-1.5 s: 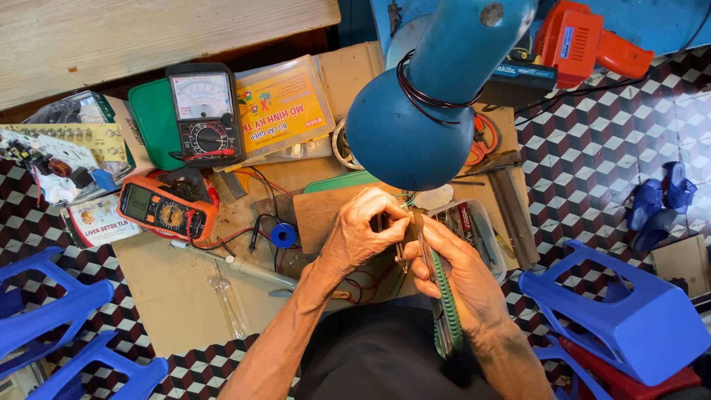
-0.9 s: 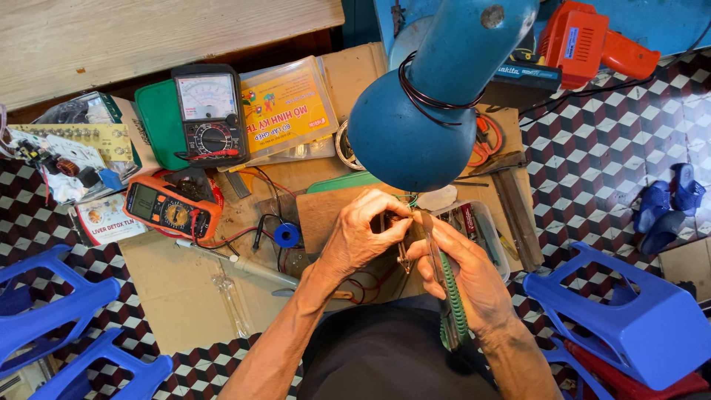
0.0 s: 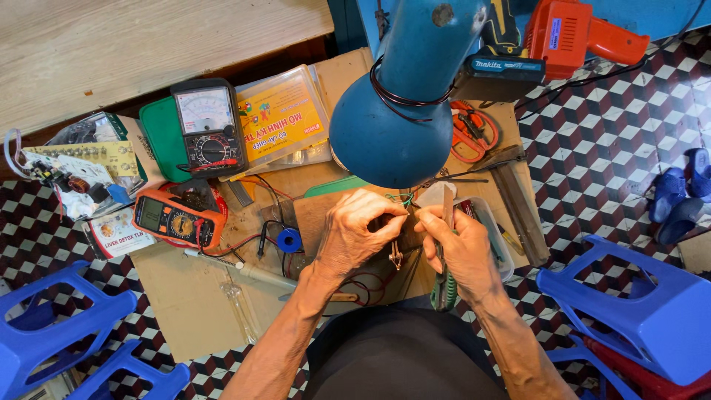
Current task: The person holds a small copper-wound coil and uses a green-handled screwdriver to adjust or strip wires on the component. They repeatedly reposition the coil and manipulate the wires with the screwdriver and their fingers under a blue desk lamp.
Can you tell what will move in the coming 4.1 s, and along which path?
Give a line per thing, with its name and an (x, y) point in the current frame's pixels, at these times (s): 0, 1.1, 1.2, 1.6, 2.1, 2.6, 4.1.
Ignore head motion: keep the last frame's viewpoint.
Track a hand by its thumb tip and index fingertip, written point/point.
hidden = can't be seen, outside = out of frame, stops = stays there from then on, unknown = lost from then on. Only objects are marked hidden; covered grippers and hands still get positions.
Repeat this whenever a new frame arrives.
green-handled utility knife: (447, 258) (440, 254) (440, 254) (441, 254) (441, 249) (440, 231) hidden

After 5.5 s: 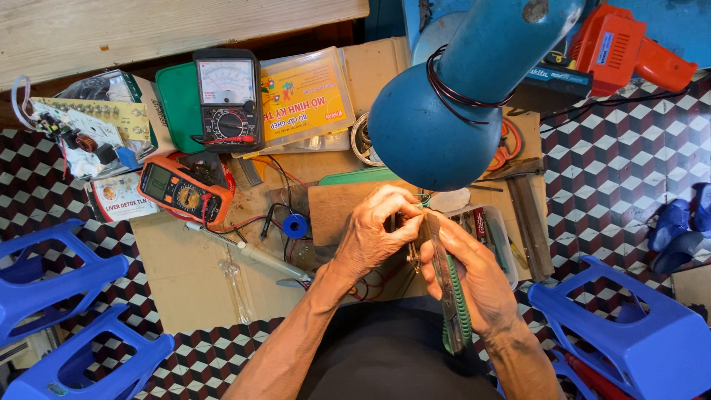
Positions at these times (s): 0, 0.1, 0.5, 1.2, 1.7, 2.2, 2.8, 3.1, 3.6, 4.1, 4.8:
green-handled utility knife: (450, 289) (450, 289) (453, 292) (454, 293) (459, 293) (463, 295) (465, 296) (465, 297) (468, 296) (473, 295) (548, 266)
right hand: (449, 233)/(422, 213) (450, 233)/(421, 212) (448, 235)/(425, 214) (449, 233)/(424, 215) (447, 235)/(426, 216) (447, 235)/(427, 217) (449, 235)/(430, 216) (444, 234)/(426, 217) (448, 233)/(427, 216) (473, 229)/(459, 218) (473, 235)/(469, 219)

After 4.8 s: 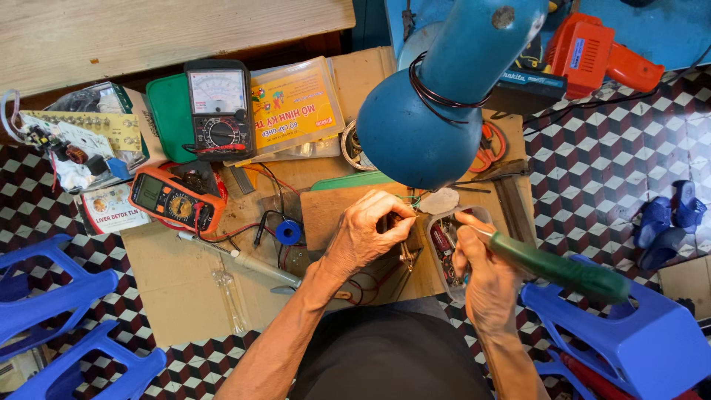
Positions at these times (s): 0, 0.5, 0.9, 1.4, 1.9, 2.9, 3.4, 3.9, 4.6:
green-handled utility knife: (539, 261) (511, 218) (505, 215) (505, 215) (504, 215) (478, 232) (482, 233) (503, 217) (508, 203)
right hand: (466, 234)/(461, 219) (441, 220)/(444, 210) (435, 218)/(436, 210) (435, 218)/(439, 212) (435, 219)/(436, 213) (428, 227)/(434, 217) (429, 231)/(433, 220) (437, 225)/(435, 216) (456, 232)/(465, 210)

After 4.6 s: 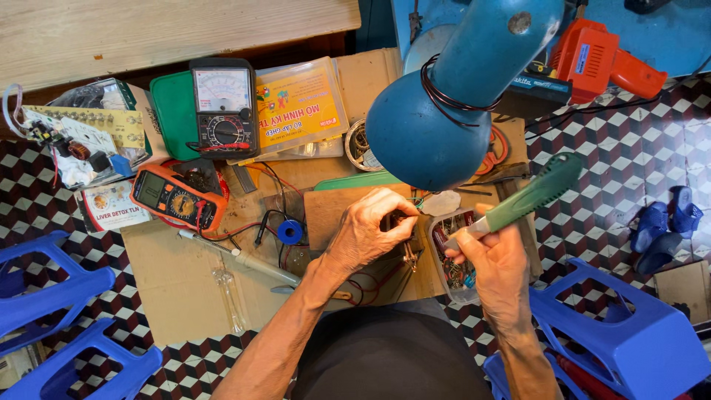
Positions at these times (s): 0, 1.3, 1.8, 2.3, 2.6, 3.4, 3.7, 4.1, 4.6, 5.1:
green-handled utility knife: (517, 206) (455, 264) (443, 280) (447, 269) (458, 258) (441, 229) (442, 228) (441, 230) (436, 229) (456, 276)
small copper-wound coil assembly with wires: (402, 228) (405, 231) (404, 229) (406, 230) (410, 232) (414, 237) (414, 236) (414, 235) (413, 235) (406, 231)
right hand: (463, 234)/(472, 212) (459, 220)/(434, 213) (442, 230)/(419, 211) (435, 230)/(417, 211) (441, 238)/(425, 210) (445, 240)/(426, 216) (444, 238)/(426, 216) (443, 243)/(425, 215) (444, 237)/(426, 217) (451, 232)/(431, 214)

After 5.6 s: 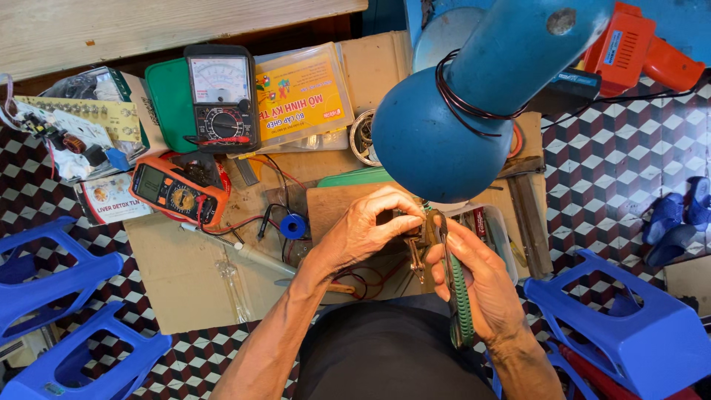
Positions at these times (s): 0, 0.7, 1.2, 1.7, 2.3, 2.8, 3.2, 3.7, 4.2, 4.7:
green-handled utility knife: (455, 283) (455, 287) (460, 238) (463, 215) (469, 220) (467, 221) (465, 221) (513, 223) (476, 291) (443, 298)
left hand: (415, 223)/(418, 216) (416, 223)/(417, 219) (417, 225)/(417, 217) (402, 240)/(403, 211) (422, 234)/(421, 222) (421, 229)/(419, 221) (420, 231)/(420, 222) (419, 230)/(419, 222) stops
right hand: (458, 238)/(435, 218) (459, 241)/(435, 222) (438, 236)/(434, 231) (440, 215)/(435, 217) (443, 216)/(438, 229) (439, 224)/(438, 227) (438, 226)/(437, 227) (446, 243)/(432, 222) (464, 240)/(450, 229) (436, 249)/(427, 226)

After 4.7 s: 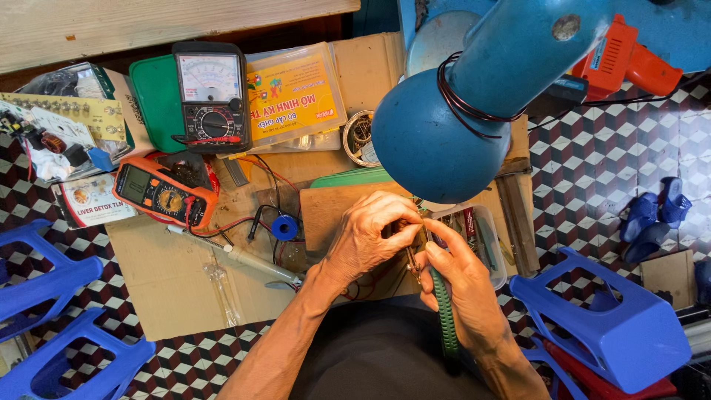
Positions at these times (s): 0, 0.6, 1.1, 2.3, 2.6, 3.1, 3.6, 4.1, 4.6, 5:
right hand: (434, 246)/(423, 224) (436, 244)/(422, 223) (438, 242)/(420, 223) (446, 246)/(425, 220) (450, 245)/(425, 220) (447, 244)/(421, 218) (442, 243)/(417, 219) (446, 238)/(418, 215) stops

